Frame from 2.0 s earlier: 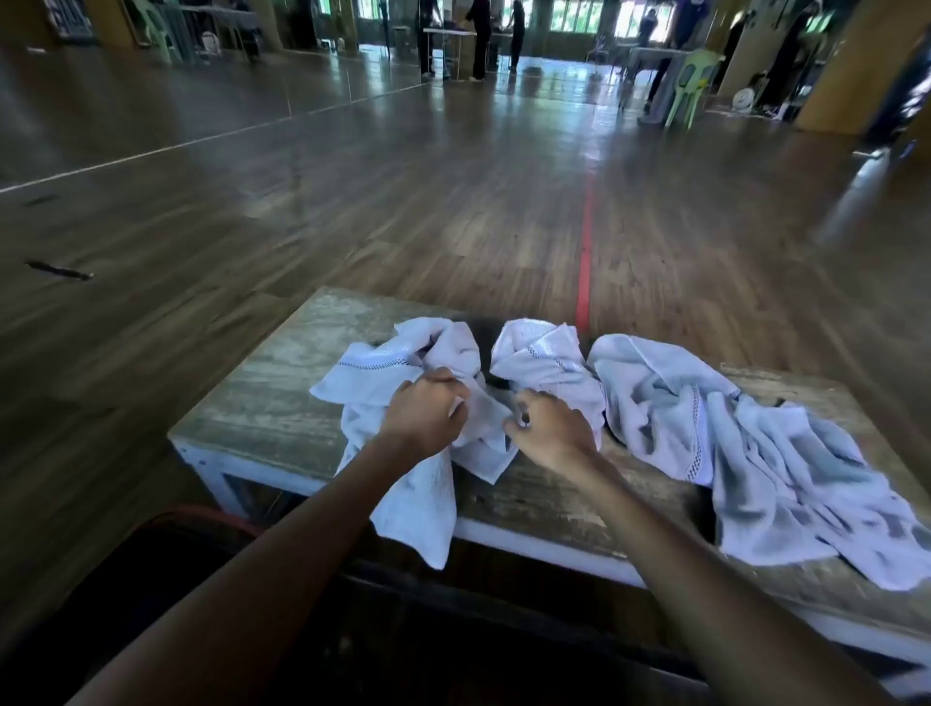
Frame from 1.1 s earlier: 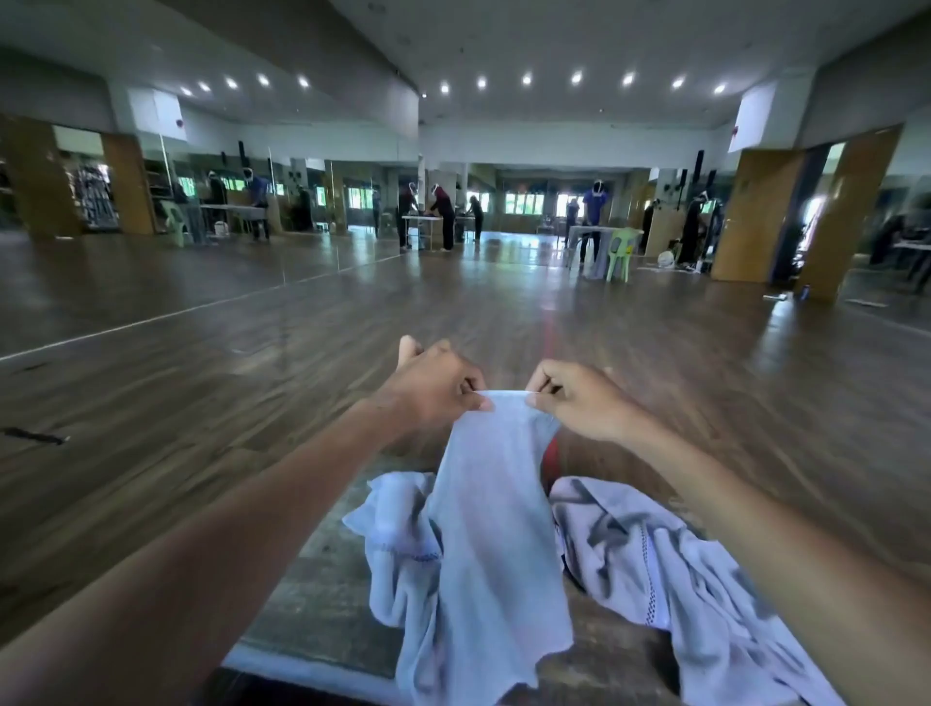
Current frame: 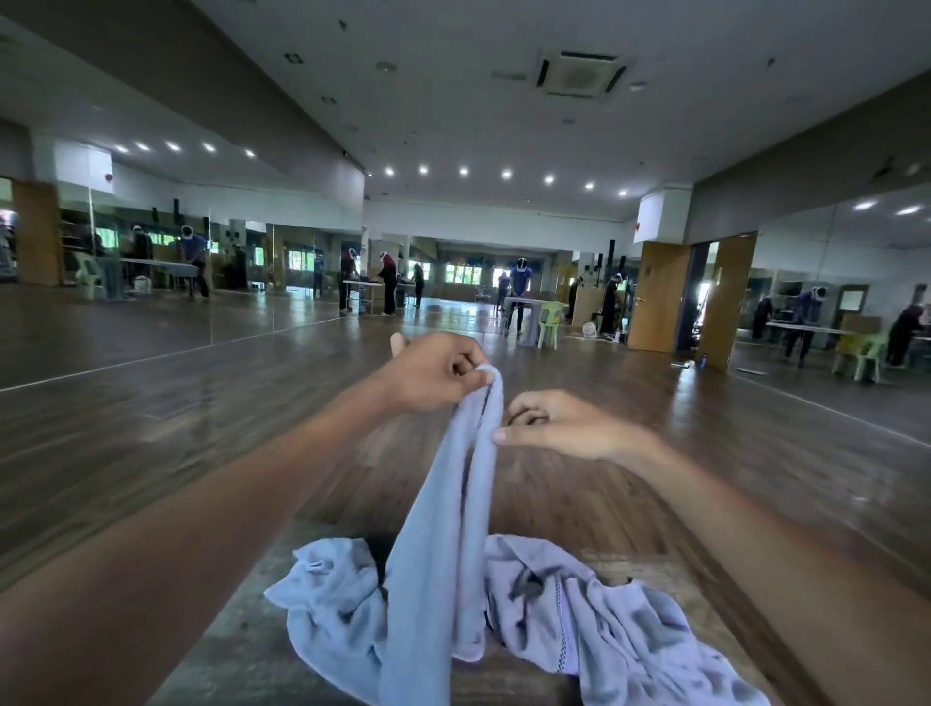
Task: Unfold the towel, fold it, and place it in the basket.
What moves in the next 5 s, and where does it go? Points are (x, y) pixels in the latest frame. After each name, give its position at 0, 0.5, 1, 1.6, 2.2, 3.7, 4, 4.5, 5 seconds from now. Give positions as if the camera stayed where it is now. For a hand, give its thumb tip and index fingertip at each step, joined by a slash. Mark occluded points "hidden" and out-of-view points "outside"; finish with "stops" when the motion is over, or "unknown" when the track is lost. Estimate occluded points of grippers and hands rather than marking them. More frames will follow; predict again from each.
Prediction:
white towel with checkered stripe: (441, 539) (526, 565) (458, 569) (533, 546) (483, 563) (496, 531) (471, 541) (492, 567) (514, 549)
left hand: (491, 375)/(491, 380) (456, 453)/(447, 454) (509, 398)/(513, 401) (458, 422)/(454, 426) (538, 382)/(535, 382) (475, 387)/(472, 387) (514, 394)/(512, 389) (527, 416)/(519, 420) (449, 428)/(431, 440)
right hand: (486, 436)/(495, 429) (558, 383)/(575, 386) (515, 444)/(513, 433) (583, 405)/(592, 407) (536, 427)/(548, 436) (559, 429)/(552, 416) (504, 406)/(510, 409) (532, 402)/(530, 395) (641, 349)/(640, 351)

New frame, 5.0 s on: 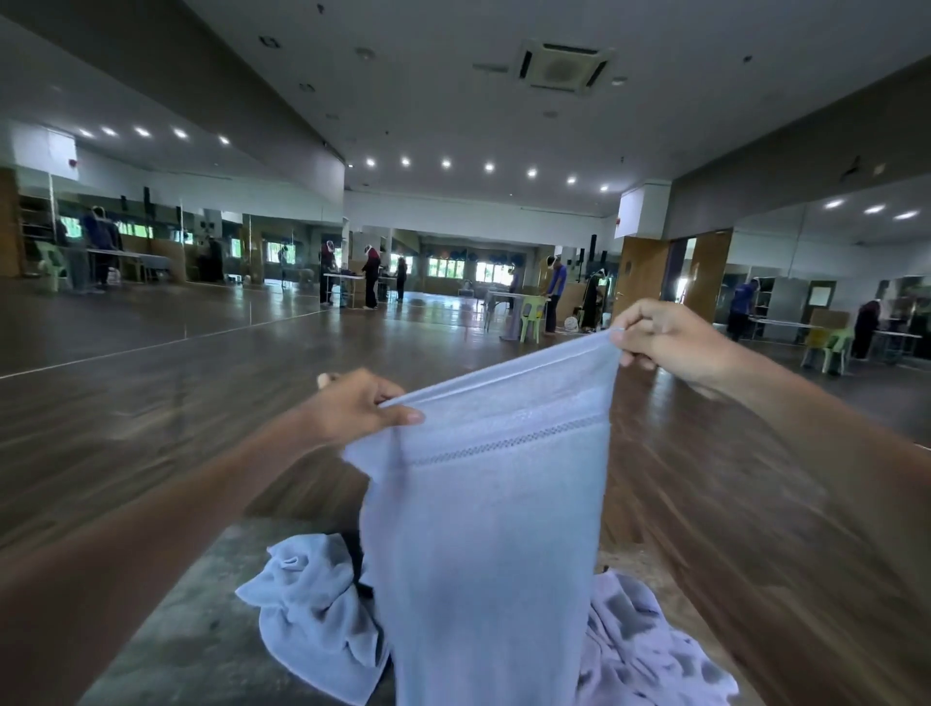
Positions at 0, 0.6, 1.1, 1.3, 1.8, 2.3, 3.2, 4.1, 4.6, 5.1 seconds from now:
white towel with checkered stripe: (487, 539) (473, 498) (467, 494) (460, 571) (457, 655) (455, 646) (452, 665) (469, 583) (483, 598) (471, 628)
left hand: (422, 418)/(403, 430) (393, 305)/(393, 313) (394, 311)/(389, 314) (386, 398)/(381, 404) (356, 704)/(365, 695) (362, 673)/(360, 682) outside (350, 556)/(358, 552) (347, 456)/(353, 453) (361, 517)/(364, 518)
right hand: (614, 337)/(613, 339) (651, 314)/(640, 315) (585, 315)/(577, 310) (566, 401)/(559, 399) outside/(558, 700) (558, 700)/(554, 692) outside (603, 574)/(598, 574) (632, 475)/(624, 474) (590, 524)/(590, 524)

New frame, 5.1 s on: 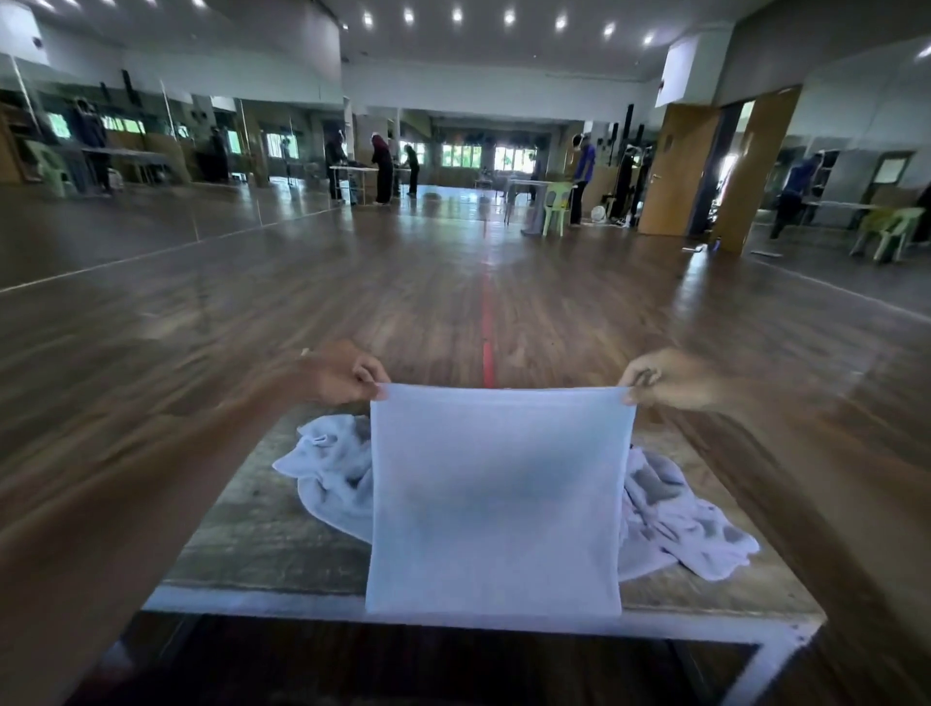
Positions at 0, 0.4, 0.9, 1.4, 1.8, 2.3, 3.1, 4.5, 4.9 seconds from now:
white towel with checkered stripe: (498, 498) (495, 523) (492, 534) (491, 544) (487, 533) (491, 553) (489, 553) (482, 555) (481, 559)
left hand: (381, 397)/(384, 397) (383, 501)/(389, 500) (379, 556)/(385, 548) (391, 600)/(380, 586) (380, 543)/(383, 533) (370, 498)/(380, 498) (441, 531)/(439, 510) (543, 576)/(538, 570) (609, 629)/(587, 600)
right hand: (624, 401)/(624, 401) (605, 511)/(605, 517) (611, 564)/(602, 556) (608, 608)/(612, 594) (619, 559)/(614, 553) (614, 498)/(614, 507) (538, 521)/(536, 515) (586, 503)/(579, 497) (574, 513)/(575, 511)

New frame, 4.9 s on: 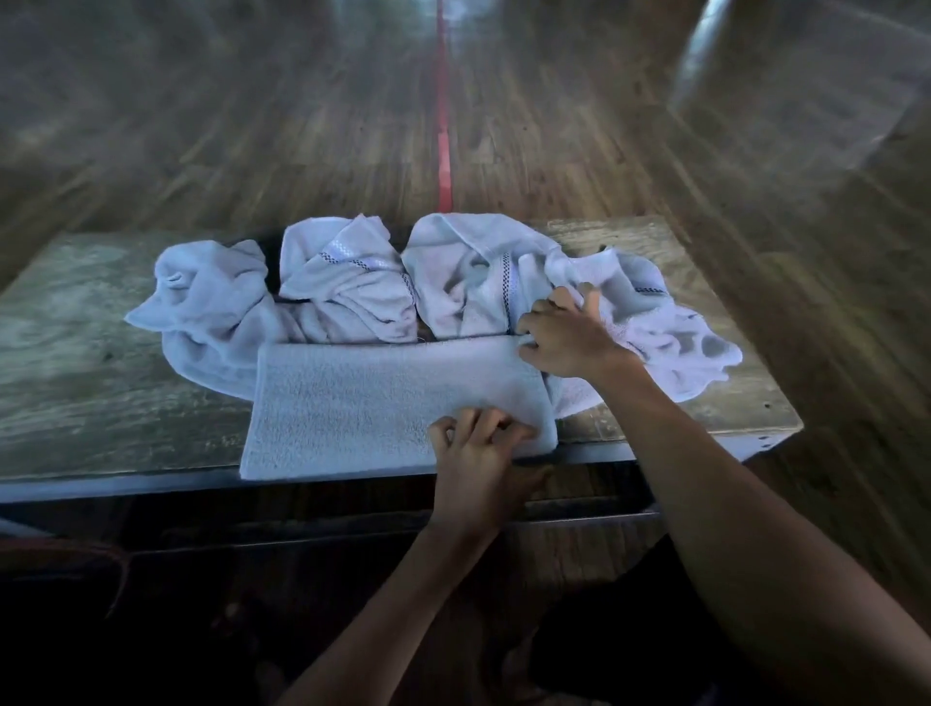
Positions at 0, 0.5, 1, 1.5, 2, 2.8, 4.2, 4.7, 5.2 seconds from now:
white towel with checkered stripe: (397, 408) (388, 399) (313, 403) (311, 414) (303, 415) (424, 435) (432, 421) (413, 414) (410, 411)
left hand: (552, 467)/(530, 438) (502, 427)/(499, 413) (327, 427)/(305, 440) (244, 450)/(232, 450) (233, 450)/(225, 449) (376, 368)/(376, 362) (399, 416)/(387, 384) (383, 396)/(380, 350) (371, 496)/(369, 477)
right hand: (522, 338)/(526, 334) (508, 318)/(503, 306) (342, 315)/(324, 299) (272, 350)/(273, 347) (274, 350)/(298, 347) (465, 369)/(483, 369) (452, 394)/(482, 370) (421, 396)/(441, 366) (382, 411)/(394, 351)

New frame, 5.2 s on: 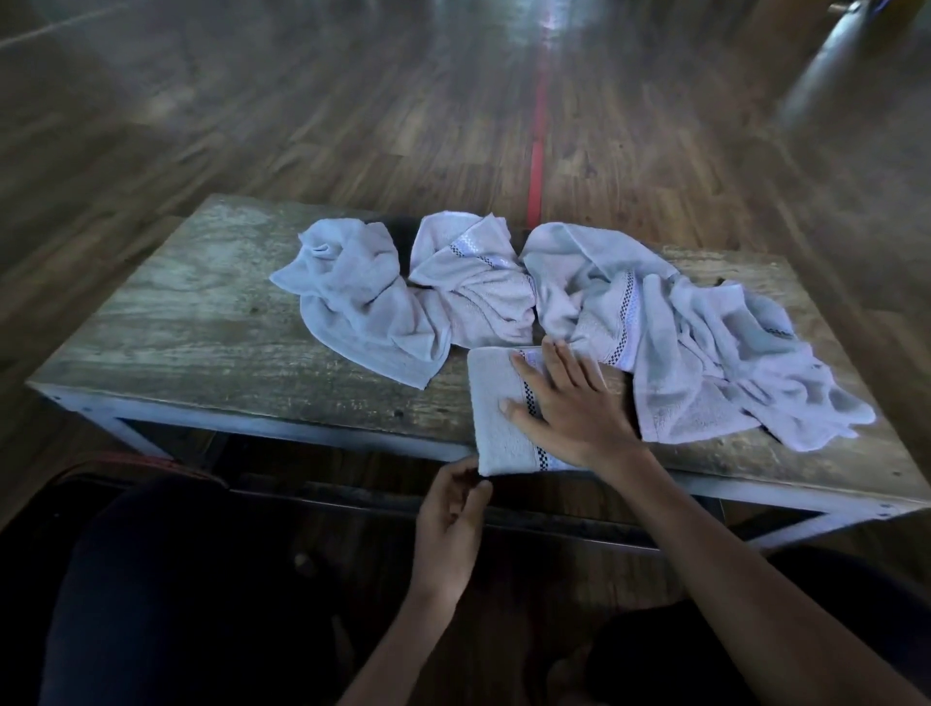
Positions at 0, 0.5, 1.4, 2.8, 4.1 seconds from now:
left hand: (486, 483)/(487, 465) (516, 465)/(504, 472) (482, 421)/(459, 405) (537, 393)/(522, 349) (488, 391)/(467, 357)
right hand: (507, 405)/(515, 350) (509, 398)/(514, 351) (631, 385)/(630, 375) (632, 383)/(638, 376) (577, 393)/(595, 393)

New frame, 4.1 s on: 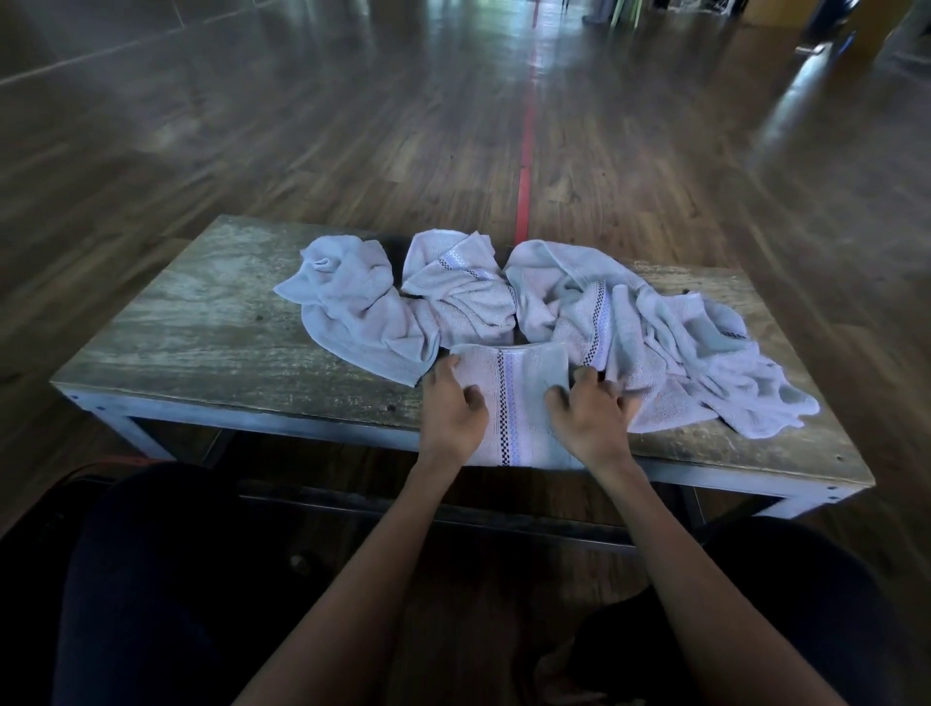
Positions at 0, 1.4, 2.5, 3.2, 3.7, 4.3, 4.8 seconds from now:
white towel with checkered stripe: (512, 406) outside (133, 601) (117, 597) outside hidden hidden
left hand: (472, 384)/(454, 355) outside (105, 630)/(58, 631) (77, 620)/(65, 626) outside (202, 394)/(191, 394) (339, 373)/(342, 359)
right hand: (553, 387)/(570, 388) outside (135, 573)/(112, 558) (119, 578)/(106, 551) outside (293, 389)/(315, 368) (389, 386)/(395, 362)

